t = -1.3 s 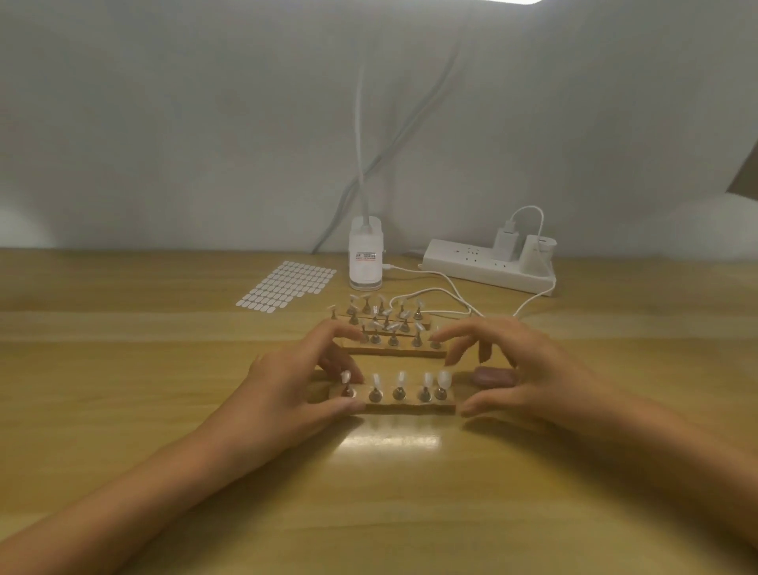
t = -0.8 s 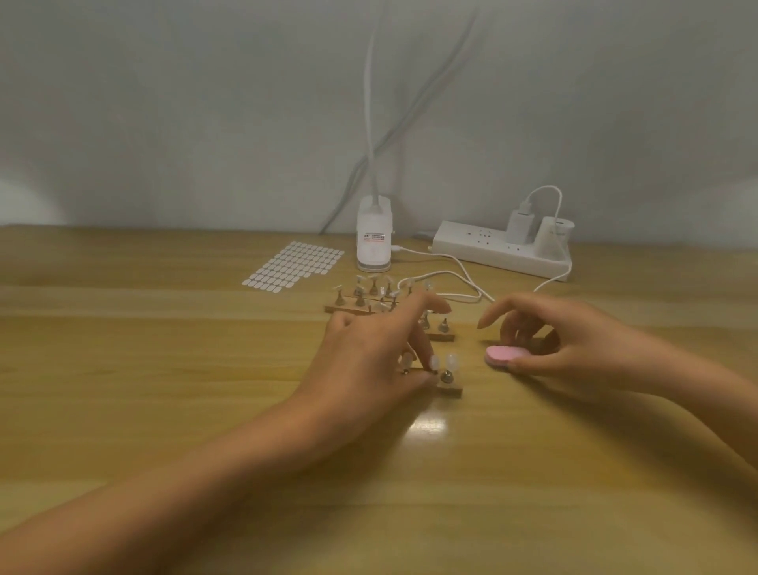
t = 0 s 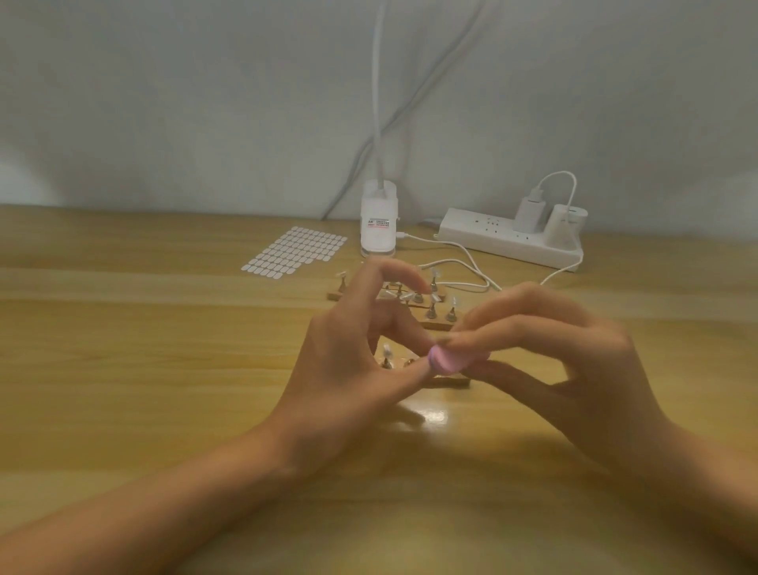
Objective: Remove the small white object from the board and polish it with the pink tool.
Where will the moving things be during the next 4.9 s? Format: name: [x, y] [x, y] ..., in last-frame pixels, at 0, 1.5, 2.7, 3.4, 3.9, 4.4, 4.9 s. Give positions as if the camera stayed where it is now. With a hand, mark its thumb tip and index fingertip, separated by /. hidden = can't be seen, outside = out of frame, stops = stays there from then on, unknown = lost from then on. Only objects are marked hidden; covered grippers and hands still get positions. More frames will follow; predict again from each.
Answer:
pink oval nail buffer: [455, 357] [453, 367] [491, 321] [487, 322] [488, 323] [492, 321] [483, 327]
left hand: [467, 347]/[431, 279] [450, 363]/[435, 299] [451, 358]/[441, 286] [463, 353]/[440, 287] [459, 360]/[444, 292] [457, 361]/[445, 293] [476, 348]/[443, 275]
right hand: [459, 362]/[453, 335] [471, 354]/[455, 330] [481, 335]/[478, 303] [478, 335]/[474, 306] [481, 336]/[474, 309] [480, 335]/[476, 306] [476, 338]/[475, 314]

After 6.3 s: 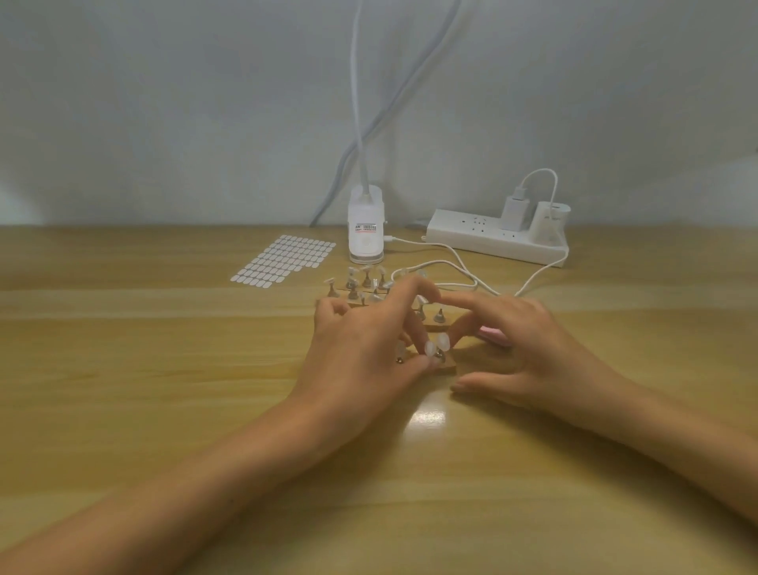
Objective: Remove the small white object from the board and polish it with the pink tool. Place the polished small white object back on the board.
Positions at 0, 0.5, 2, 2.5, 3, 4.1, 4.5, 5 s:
wooden nail stand board: [405, 364] [420, 358] outside outside outside [749, 260] [750, 257] outside
left hand: [448, 348]/[443, 295] [469, 385]/[452, 288] [520, 379]/[561, 358] unknown
right hand: [443, 389]/[425, 299] [434, 366]/[423, 282] [702, 327]/[696, 255] [731, 314]/[717, 253] [675, 295]/[676, 257] [652, 299]/[654, 249] [667, 302]/[662, 265] [704, 286]/[708, 259]

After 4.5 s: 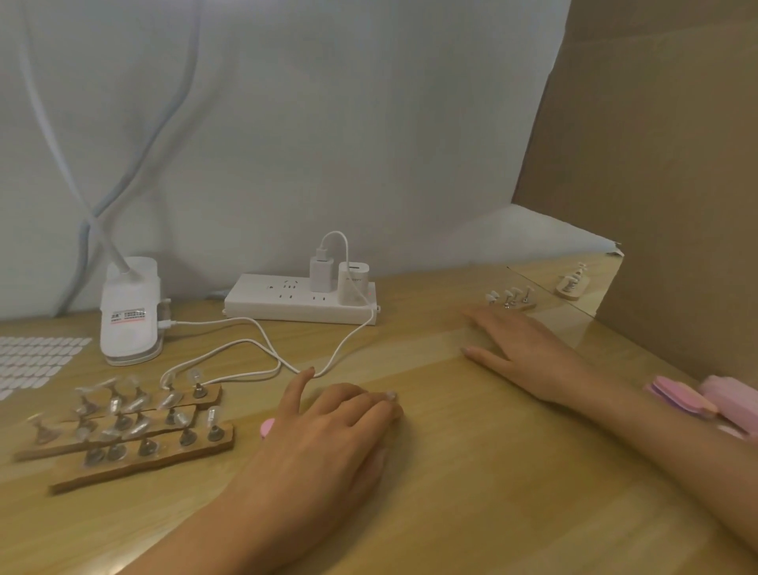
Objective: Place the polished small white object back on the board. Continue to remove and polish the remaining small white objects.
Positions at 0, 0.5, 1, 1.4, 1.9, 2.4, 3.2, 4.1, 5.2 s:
pink oval nail buffer: [269, 428] [269, 428] [269, 428] [267, 437] [238, 397] [220, 421] [235, 394] hidden [300, 401]
wooden nail stand board: [503, 307] [562, 276] [562, 276] hidden hidden hidden hidden hidden hidden
wooden nail stand board: [143, 461] [143, 461] [143, 461] [143, 461] [140, 524] [138, 536] [127, 492] [113, 512] [98, 522]
white nail tip on metal stand: [95, 453] [95, 453] [95, 453] [95, 453] [86, 507] [82, 517] [84, 478] [76, 488] [80, 478]
white nail tip on metal stand: [214, 426] [214, 426] [214, 426] [214, 426] [208, 484] [187, 512] [103, 523] stops
left hand: [382, 450]/[391, 447] [381, 446]/[389, 435] [370, 557]/[417, 552] [74, 508]/[29, 405] [63, 547]/[62, 446] [87, 532]/[69, 446] [90, 501]/[73, 429] [75, 513]/[68, 430] [82, 492]/[69, 427]
right hand: [464, 346]/[457, 309] [492, 322]/[492, 295] [339, 433]/[312, 378] [240, 455]/[213, 400] [227, 394]/[212, 382] [221, 407]/[190, 413] [240, 379]/[221, 354] [256, 429]/[248, 442] [272, 390]/[262, 360]

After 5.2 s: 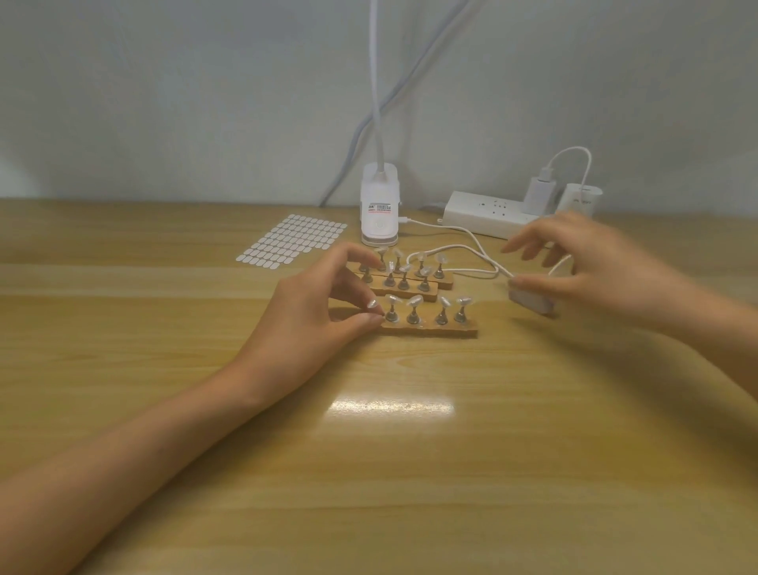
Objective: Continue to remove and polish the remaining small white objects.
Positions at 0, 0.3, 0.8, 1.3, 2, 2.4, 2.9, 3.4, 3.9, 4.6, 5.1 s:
pink oval nail buffer: [532, 299] [522, 302] [515, 317] [482, 313] [430, 358] [424, 372] [425, 364] [451, 331] [440, 346] [439, 342] [445, 335]
white nail tip on metal stand: [374, 308] [374, 313] [404, 335] [419, 356] hidden hidden hidden [434, 361] stops
left hand: [380, 316]/[381, 268] [384, 313]/[386, 258] [410, 337]/[403, 271] [418, 361]/[417, 282] [445, 359]/[416, 298] [453, 360]/[422, 295] [448, 363]/[417, 294] [432, 369]/[420, 300] [439, 357]/[414, 293] [442, 362]/[412, 299] [443, 363]/[409, 302]
right hand: [506, 284]/[501, 256] [502, 304]/[504, 281] [513, 332]/[518, 323] [485, 313]/[486, 303] [442, 358]/[436, 344] [440, 363]/[432, 353] [438, 360]/[432, 348] [453, 334]/[449, 321] [446, 348]/[433, 337] stops

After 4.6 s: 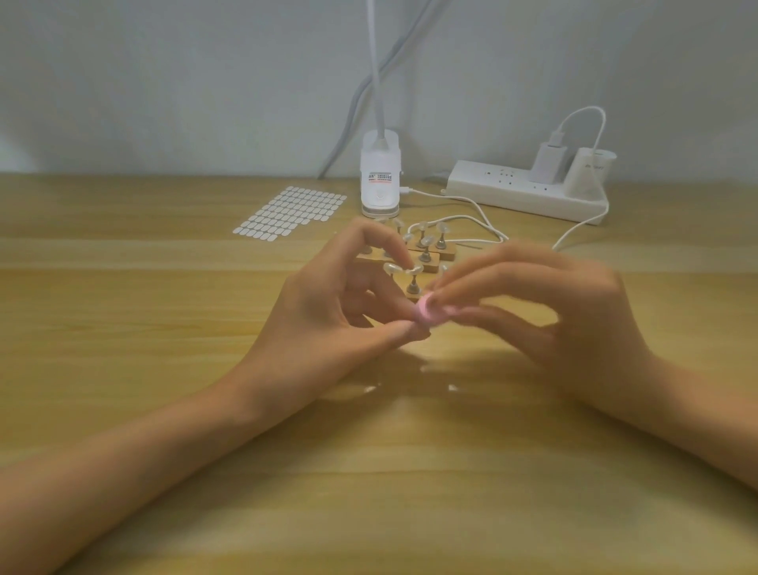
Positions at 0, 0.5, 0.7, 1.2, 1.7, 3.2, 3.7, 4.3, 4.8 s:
pink oval nail buffer: [437, 308] [444, 302] [442, 302] [437, 310] [438, 316] [463, 286] [442, 308] [420, 337] [416, 343]
white nail tip on metal stand: [424, 327] [430, 326] [428, 324] [431, 329] hidden [429, 308] hidden hidden hidden
left hand: [440, 329]/[409, 265] [442, 331]/[407, 268] [439, 328]/[407, 266] [447, 330]/[409, 266] [445, 332]/[407, 268] [429, 317]/[412, 261] [436, 317]/[413, 247] [434, 317]/[402, 263] [438, 317]/[404, 265]
right hand: [448, 317]/[435, 305] [447, 313]/[437, 301] [448, 312]/[437, 302] [448, 316]/[434, 306] [444, 320]/[433, 310] [468, 290]/[460, 257] [448, 312]/[438, 282] [436, 327]/[420, 307] [440, 325]/[421, 304]

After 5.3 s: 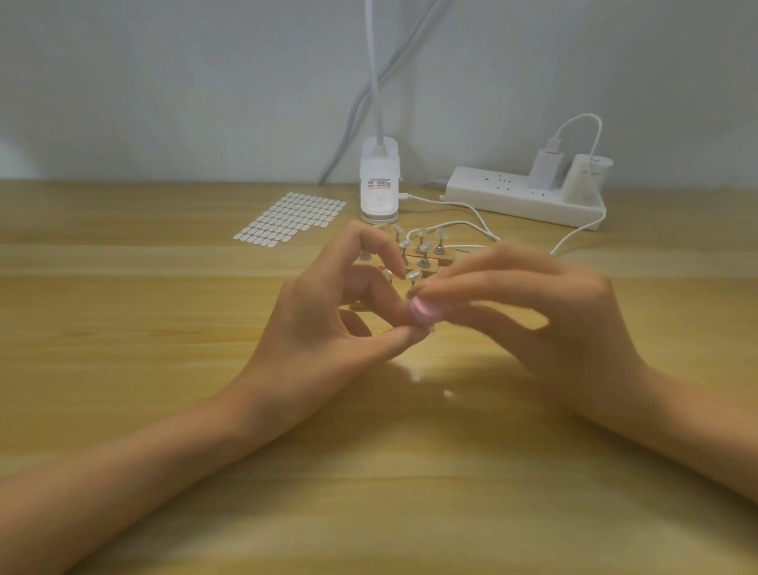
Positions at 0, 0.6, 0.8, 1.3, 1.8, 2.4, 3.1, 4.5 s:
pink oval nail buffer: [430, 309] [418, 344] [425, 330] [418, 338] [434, 313] [424, 335] [430, 328] [430, 323]
left hand: [438, 322]/[401, 270] [439, 322]/[400, 271] [438, 320]/[398, 273] [439, 315]/[388, 271] [444, 312]/[391, 272] [442, 318]/[393, 276] [445, 314]/[389, 273] [442, 319]/[387, 282]

